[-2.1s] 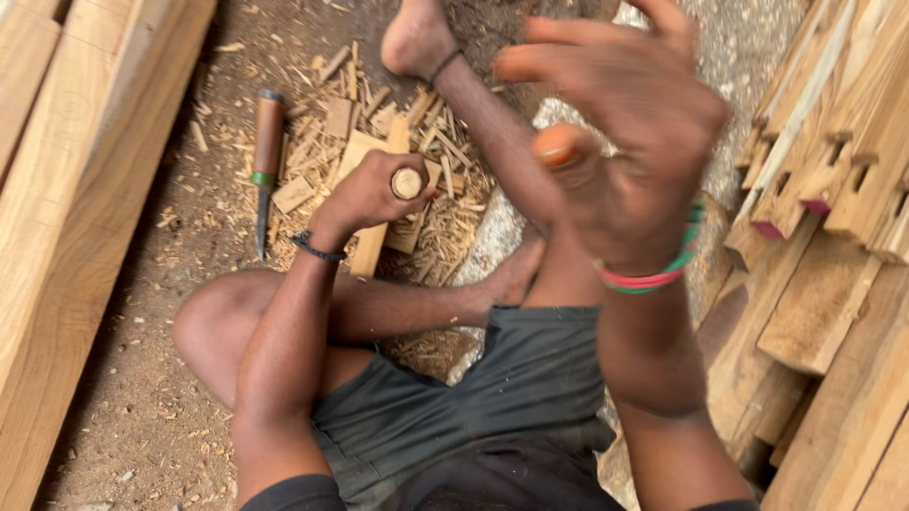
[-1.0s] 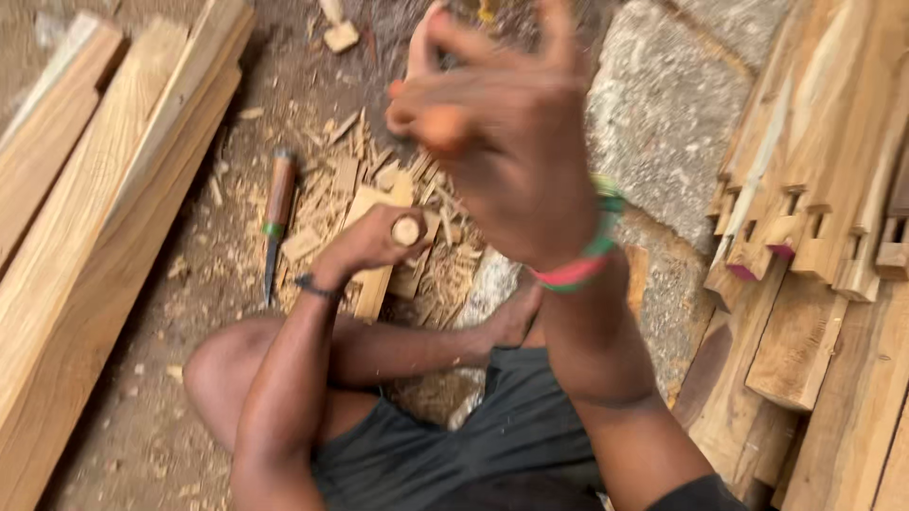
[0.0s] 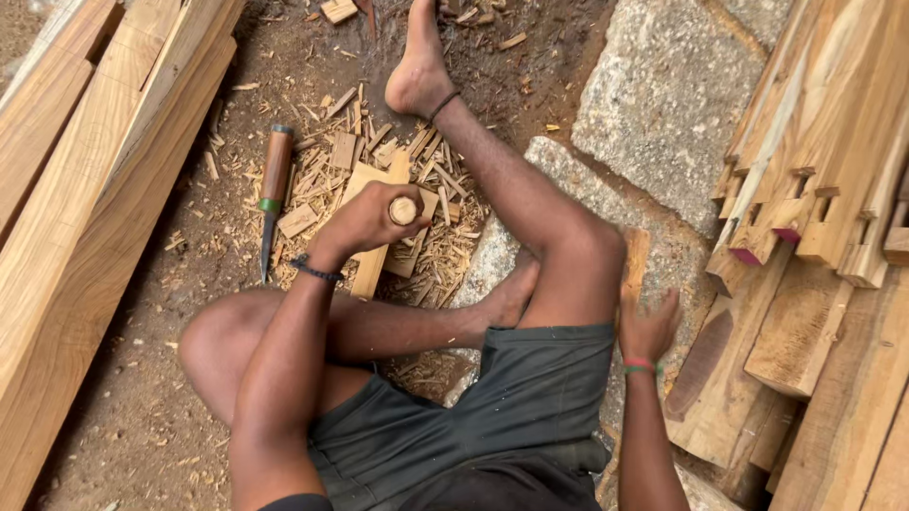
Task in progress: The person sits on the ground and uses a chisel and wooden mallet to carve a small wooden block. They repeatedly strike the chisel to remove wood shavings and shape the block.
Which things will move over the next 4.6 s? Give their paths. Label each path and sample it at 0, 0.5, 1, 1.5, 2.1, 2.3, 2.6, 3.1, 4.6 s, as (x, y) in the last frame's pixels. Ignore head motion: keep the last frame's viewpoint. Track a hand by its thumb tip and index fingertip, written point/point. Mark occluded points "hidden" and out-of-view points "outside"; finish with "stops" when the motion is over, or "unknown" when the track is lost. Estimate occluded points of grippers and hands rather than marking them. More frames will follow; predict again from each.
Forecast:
large wooden mallet: (635, 270) (640, 278) (603, 195) (513, 181) (462, 242) (453, 238) (492, 199) (472, 241) (503, 164)
wide chisel with pale-topped handle: (402, 212) (407, 207) (418, 221) (407, 205) (399, 214) (397, 217) (394, 220) hidden (400, 218)
left hand: (430, 227)/(416, 218) (432, 230)/(422, 218) (433, 234)/(425, 220) (429, 231)/(423, 219) (417, 235)/(418, 202) (406, 241)/(410, 217) (416, 238)/(408, 228) (427, 250)/(430, 218) (417, 236)/(410, 213)
right hand: (621, 291)/(666, 289) (615, 315)/(624, 318) (569, 277)/(597, 262) (520, 265)/(558, 232) (501, 273)/(532, 234) (510, 272)/(525, 235) (517, 261)/(556, 238) (513, 283)/(536, 251) (509, 270)/(539, 232)

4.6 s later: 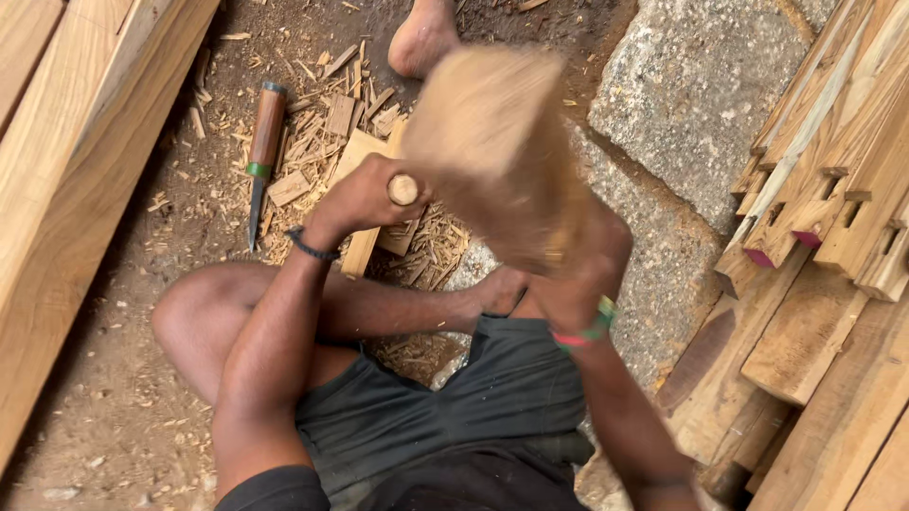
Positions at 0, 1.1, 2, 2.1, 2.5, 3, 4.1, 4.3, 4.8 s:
large wooden mallet: (504, 163) (579, 146) (450, 214) (458, 189) (450, 196) (442, 204) (495, 156) (446, 208) (515, 187)
wide chisel with pale-topped handle: (402, 190) (358, 181) hidden hidden hidden hidden (411, 201) (407, 198) (398, 192)
left hand: (420, 210)/(413, 185) (398, 192)/(380, 187) (408, 237)/(412, 183) (412, 228)/(416, 192) (402, 229)/(400, 204) (409, 221)/(411, 182) (430, 218)/(424, 199) (419, 207)/(418, 178) (416, 210)/(410, 190)
right hand: (516, 252)/(551, 215) (549, 243)/(591, 208) (522, 258)/(546, 223) (519, 255)/(555, 221) (517, 255)/(541, 220) (517, 237)/(536, 206) (536, 238)/(572, 210) (510, 246)/(529, 209) (551, 262)/(584, 212)

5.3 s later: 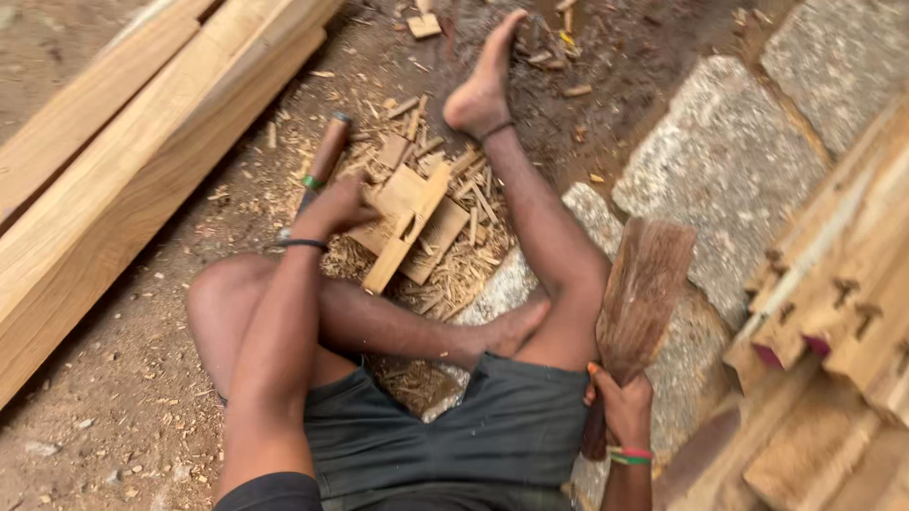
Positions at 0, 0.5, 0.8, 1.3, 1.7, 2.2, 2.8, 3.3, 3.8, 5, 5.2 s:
large wooden mallet: (636, 312) (652, 303) (644, 305) (645, 306) (647, 305) (646, 302) (640, 301) (644, 310) (750, 309) (602, 228) (851, 302)
wide chisel with pale-topped handle: (330, 221) (334, 247) stops
narrow chisel with green band: (318, 169) (317, 125) (341, 133) (386, 166) (475, 222) (426, 231) (403, 223) (457, 262) (467, 244) (396, 220) (416, 221)
left hand: (377, 210)/(365, 172) (337, 158)/(307, 135) (359, 167)/(335, 139) (414, 129)/(406, 106) (503, 227)/(496, 195) (482, 220)/(477, 199) (485, 212)/(472, 194) (502, 252)/(501, 236) (496, 236)/(502, 208) (477, 210)/(474, 189) (485, 212)/(481, 186)
right hand: (593, 367)/(595, 372) (598, 354)/(597, 362) (597, 354)/(598, 359) (603, 353)/(605, 360) (604, 353)/(604, 360) (605, 350)/(606, 355) (602, 350)/(603, 354) (598, 356)/(602, 366) (584, 314)/(619, 305) (598, 312)/(645, 272) (724, 298)/(749, 291)

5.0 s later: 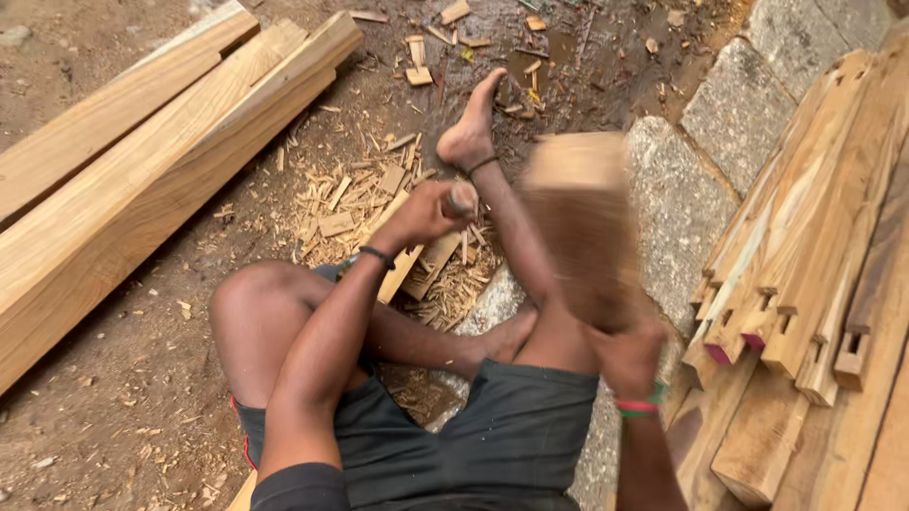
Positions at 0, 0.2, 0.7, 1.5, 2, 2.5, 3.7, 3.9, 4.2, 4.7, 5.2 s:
large wooden mallet: (589, 241) (785, 293) (531, 217) (546, 247) (649, 364) (595, 379) (600, 362) stops
narrow chisel with green band: (454, 203) (470, 206) (461, 200) (449, 191) (461, 169) (385, 163) (644, 298) (629, 313) (582, 334) (635, 351) (634, 353)
long wooden beam with mortise slot: (398, 274) (398, 274) (398, 274) (398, 274) (398, 274) (398, 274) (244, 391) (247, 370) (210, 375) (209, 394) (332, 246)
left hand: (479, 225)/(475, 207) (486, 227)/(482, 205) (484, 217)/(482, 203) (469, 213)/(464, 196) (481, 184)/(466, 170) (431, 155)/(425, 163) (243, 415)/(230, 410) (241, 403)/(226, 393) (238, 418)/(218, 398) (234, 381)/(210, 367) (242, 423)/(227, 420)
right hand: (587, 314)/(625, 279) (693, 295)/(709, 291) (557, 294)/(598, 266) (560, 328)/(590, 308) (597, 402)/(602, 411) (583, 405)/(618, 400) (618, 306)/(607, 319) (595, 320)/(589, 331) (570, 344)/(567, 353) (605, 346)/(598, 366) (603, 347)/(594, 372)

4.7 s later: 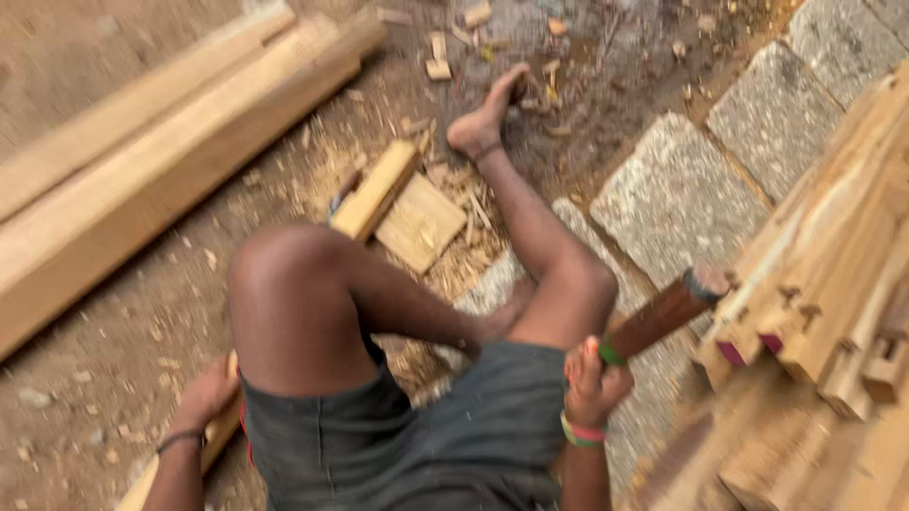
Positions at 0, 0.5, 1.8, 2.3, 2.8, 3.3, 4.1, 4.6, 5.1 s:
narrow chisel with green band: (622, 345) (623, 351) (630, 333) (617, 341) (478, 262) (393, 182) (396, 180) (408, 187) (366, 160)
long wooden beam with mortise slot: (232, 376) (362, 257) (230, 419) (403, 283) (395, 278) stops
left hand: (255, 357)/(236, 344) (254, 397)/(242, 394) (253, 372)/(241, 363) (258, 420)/(250, 397) (359, 244)/(353, 193) (412, 167)/(408, 165) (409, 176)/(411, 176) (431, 184)/(409, 173) (384, 157)/(364, 123)
right hand: (593, 338)/(586, 359) (592, 341)/(582, 366) (597, 328)/(587, 348) (585, 334)/(573, 336) (462, 277)/(450, 272) (549, 260)/(560, 248) (563, 411)/(591, 411) (555, 424)/(570, 436) (560, 435)/(580, 445)

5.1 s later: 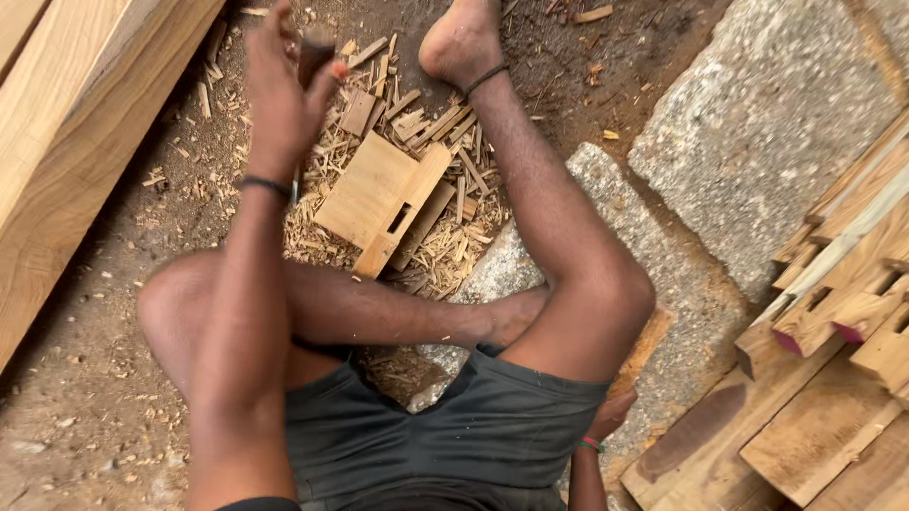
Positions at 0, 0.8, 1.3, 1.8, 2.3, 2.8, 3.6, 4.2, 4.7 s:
large wooden mallet: (638, 355) (638, 355) (671, 377) (670, 376) (669, 374) (672, 378) (623, 327) (569, 269) (605, 334)
wide chisel with pale-topped handle: (295, 185) (333, 141) (462, 190) (494, 241) (493, 235) (484, 229) (357, 187) (373, 153) (361, 177)
narrow chisel with green band: (311, 68) (328, 91) stops
left hand: (336, 67)/(283, 12) (345, 160)/(332, 135) (494, 198)/(476, 184) (520, 259)/(507, 235) (518, 260)/(516, 235) (503, 246)/(508, 204) (414, 199)/(399, 188) (428, 180)/(414, 166) (411, 174)/(397, 174)
right hand: (606, 370)/(627, 377) (605, 376)/(635, 376) (623, 382)/(640, 384) (622, 365)/(611, 365) (622, 372)/(602, 365) (610, 368)/(604, 361) (595, 372)/(606, 368) (580, 344)/(593, 348) (586, 363)/(599, 356)

